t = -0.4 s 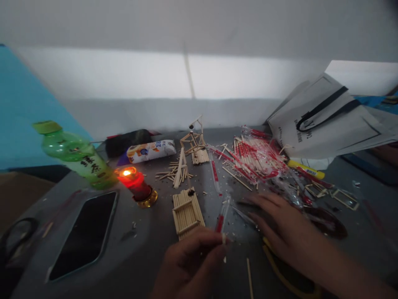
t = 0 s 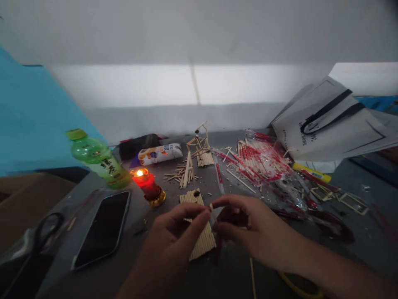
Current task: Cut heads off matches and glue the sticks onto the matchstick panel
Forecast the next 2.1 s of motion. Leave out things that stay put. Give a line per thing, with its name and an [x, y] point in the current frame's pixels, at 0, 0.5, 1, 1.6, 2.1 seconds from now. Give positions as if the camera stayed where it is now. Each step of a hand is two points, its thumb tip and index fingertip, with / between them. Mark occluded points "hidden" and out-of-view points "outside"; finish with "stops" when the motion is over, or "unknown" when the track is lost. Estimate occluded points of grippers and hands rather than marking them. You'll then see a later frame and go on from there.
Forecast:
left hand: [208, 211]/[213, 215] [191, 205]/[194, 208] [200, 219]/[208, 210] [199, 222]/[210, 211] [200, 222]/[213, 214]
right hand: [213, 226]/[204, 208] [213, 218]/[214, 226] [212, 218]/[209, 223] [212, 221]/[209, 226] [213, 222]/[210, 232]

